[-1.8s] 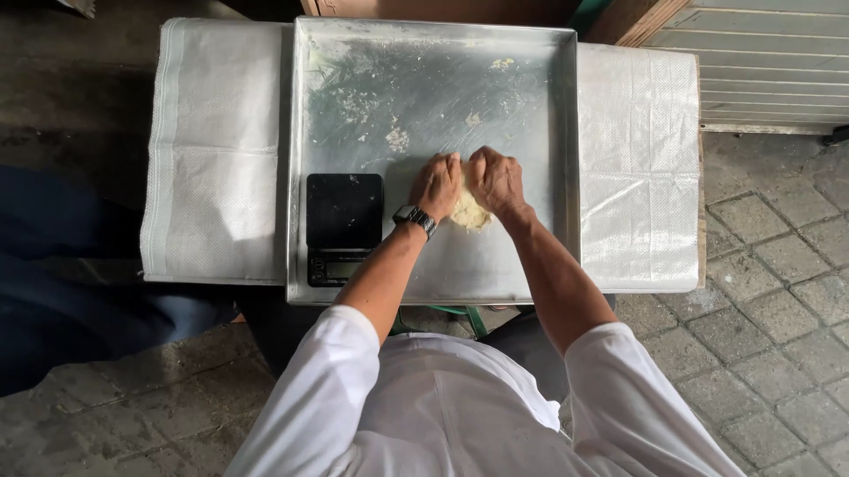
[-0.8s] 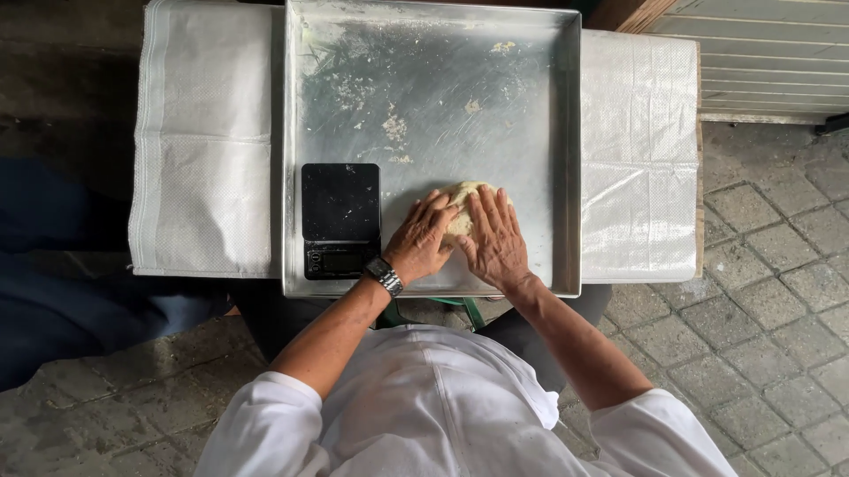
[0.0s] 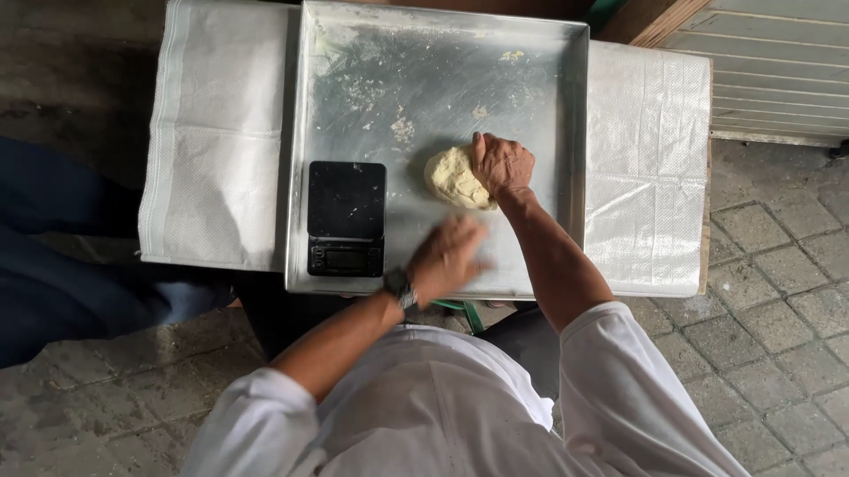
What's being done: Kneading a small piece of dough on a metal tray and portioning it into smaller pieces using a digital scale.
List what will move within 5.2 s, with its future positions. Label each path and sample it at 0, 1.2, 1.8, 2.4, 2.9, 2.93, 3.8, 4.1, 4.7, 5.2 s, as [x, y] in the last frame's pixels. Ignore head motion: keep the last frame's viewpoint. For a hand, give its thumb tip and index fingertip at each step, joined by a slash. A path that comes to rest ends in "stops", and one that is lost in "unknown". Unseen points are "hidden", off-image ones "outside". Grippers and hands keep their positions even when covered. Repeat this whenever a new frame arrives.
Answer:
pale yellow dough lump: [463, 179] [449, 192] [462, 231] [451, 181] [460, 214] [460, 219] [457, 204] [451, 195] [453, 234] [471, 232]
left hand: [497, 262]/[485, 236] [452, 294]/[453, 303] [441, 289]/[436, 298] [457, 292]/[458, 292] [448, 296]/[455, 291] [448, 296]/[452, 293] [453, 296]/[455, 288] [454, 294]/[449, 295] [454, 291]/[457, 288] [455, 293]/[459, 288]
right hand: [477, 137]/[486, 156] [415, 161]/[444, 106] [425, 267]/[448, 221] [420, 142]/[444, 102] [422, 230]/[444, 185] [425, 237]/[445, 191] [412, 179]/[431, 149] [430, 128]/[433, 105] [447, 257]/[453, 209] [421, 225]/[442, 179]

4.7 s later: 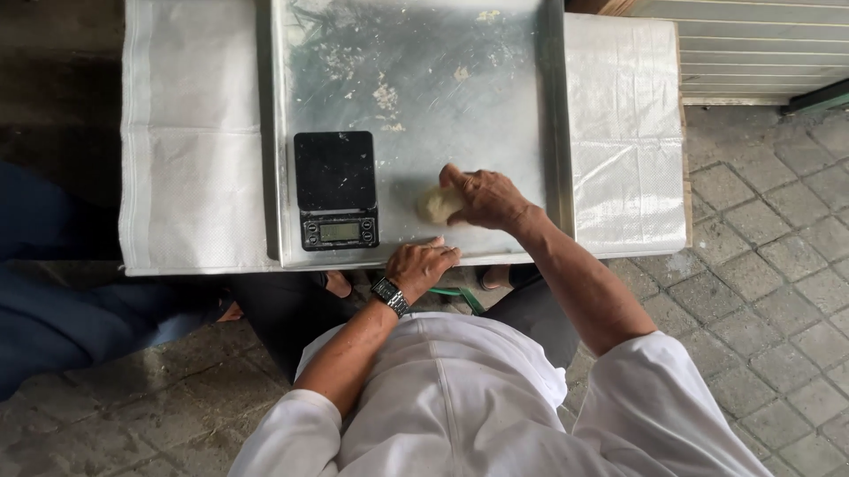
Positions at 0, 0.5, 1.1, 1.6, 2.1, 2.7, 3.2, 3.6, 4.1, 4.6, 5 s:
pale yellow dough lump: [451, 201] [470, 195] [463, 189] [455, 180] [468, 173] [473, 110] [469, 177] [466, 159] [467, 137] [462, 174] [464, 121]
left hand: [456, 258]/[459, 256] [458, 260]/[461, 255] [457, 259]/[456, 258] [456, 262]/[456, 257] [443, 255]/[436, 266] [453, 254]/[458, 256] stops
right hand: [447, 226]/[448, 176] [420, 191]/[437, 146] [429, 187]/[447, 138] [423, 157]/[436, 115] [423, 212]/[443, 166] [454, 43]/[473, 12] [445, 210]/[460, 166] [441, 165]/[453, 127] [433, 110]/[444, 88] [447, 203]/[460, 161] [433, 63]/[455, 31]

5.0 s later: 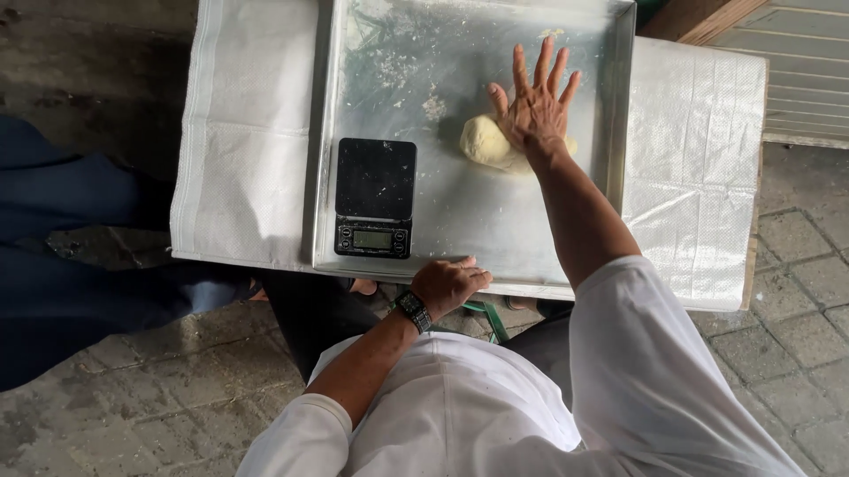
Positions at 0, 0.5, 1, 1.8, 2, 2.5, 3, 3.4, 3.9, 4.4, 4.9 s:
pale yellow dough lump: [513, 144] [504, 209] [508, 174] [499, 226] [497, 229] [501, 216] [512, 203] [502, 207] [496, 211] stops
left hand: [487, 286]/[486, 279] [484, 279]/[483, 283] [487, 285]/[487, 279] [491, 289]/[480, 282] [493, 295]/[485, 276] [475, 245]/[485, 189] [498, 215]/[479, 181] [515, 250]/[475, 177] [463, 221]/[488, 189] [490, 264]/[476, 209] [509, 199]/[499, 182]
right hand: [489, 83]/[517, 49] [481, 235]/[503, 193] [481, 151]/[498, 128] [484, 267]/[480, 228] [524, 236]/[529, 213] [500, 242]/[521, 194] [512, 204]/[537, 186] [517, 259]/[537, 206] [490, 208]/[513, 163] [484, 259]/[517, 190] [482, 254]/[511, 186]

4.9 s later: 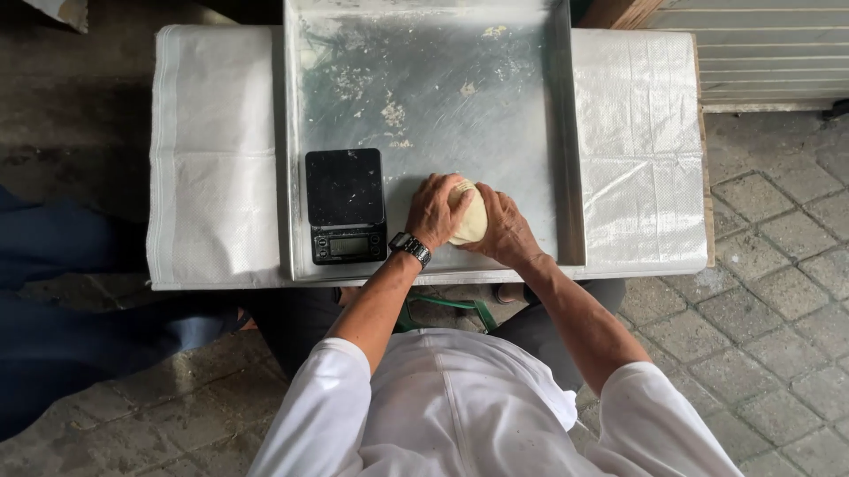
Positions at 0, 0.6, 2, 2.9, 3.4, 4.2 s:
pale yellow dough lump: [464, 212] [473, 202] [466, 197] [471, 211] [477, 227] [473, 197]
left hand: [473, 193]/[462, 178] [459, 191]/[452, 168] [459, 151]/[448, 178] [448, 229]/[478, 202] [478, 214]/[475, 185] [495, 238]/[482, 175]
right hand: [456, 249]/[474, 181] [475, 215]/[486, 192] [468, 164]/[482, 179] [483, 215]/[482, 182] [486, 246]/[485, 208] [487, 144]/[507, 118]

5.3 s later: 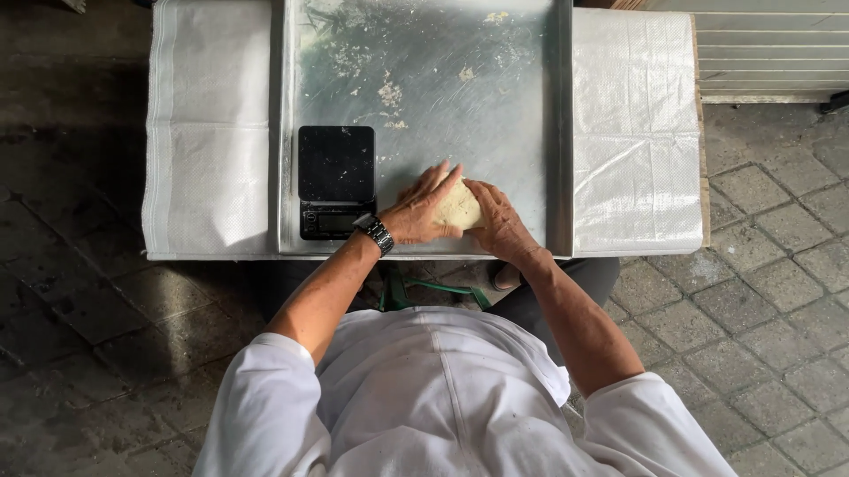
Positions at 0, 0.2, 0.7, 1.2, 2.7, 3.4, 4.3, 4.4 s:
pale yellow dough lump: [456, 204] [458, 201] [461, 201] [453, 204] [434, 166] [433, 184] [441, 180] [442, 190]
left hand: [465, 236]/[462, 167] [461, 237]/[456, 172] [456, 214]/[452, 181] [453, 196]/[444, 165] [442, 258]/[453, 243] stops
right hand: [464, 230]/[464, 181] [475, 216]/[463, 185] [478, 219]/[470, 170] [452, 201]/[457, 162] [405, 104]/[425, 66] [425, 199]/[430, 165] [403, 127]/[421, 85] [403, 149]/[421, 106]

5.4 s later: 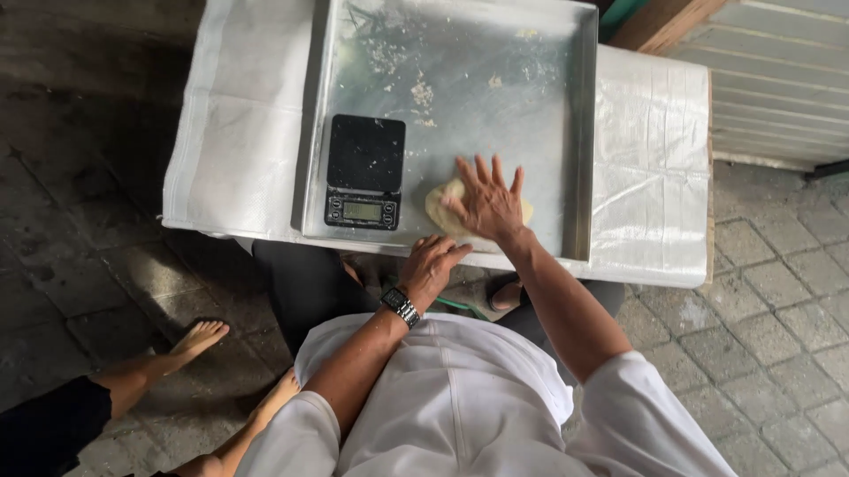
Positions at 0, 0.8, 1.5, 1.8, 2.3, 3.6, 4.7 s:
pale yellow dough lump: [475, 209] [466, 188] [481, 189] [481, 189] [485, 190] [488, 199] [468, 186]
left hand: [457, 256]/[469, 249] [454, 267]/[465, 261] [490, 184]/[469, 175] [486, 183]/[466, 180] [487, 180]/[467, 175] [466, 217]/[490, 171] [450, 195]/[440, 177]
right hand: [441, 201]/[458, 159] [458, 194]/[469, 170] [508, 198]/[515, 175] [512, 191]/[518, 181] [516, 203]/[519, 197] [534, 224]/[522, 215] [462, 186]/[457, 185]

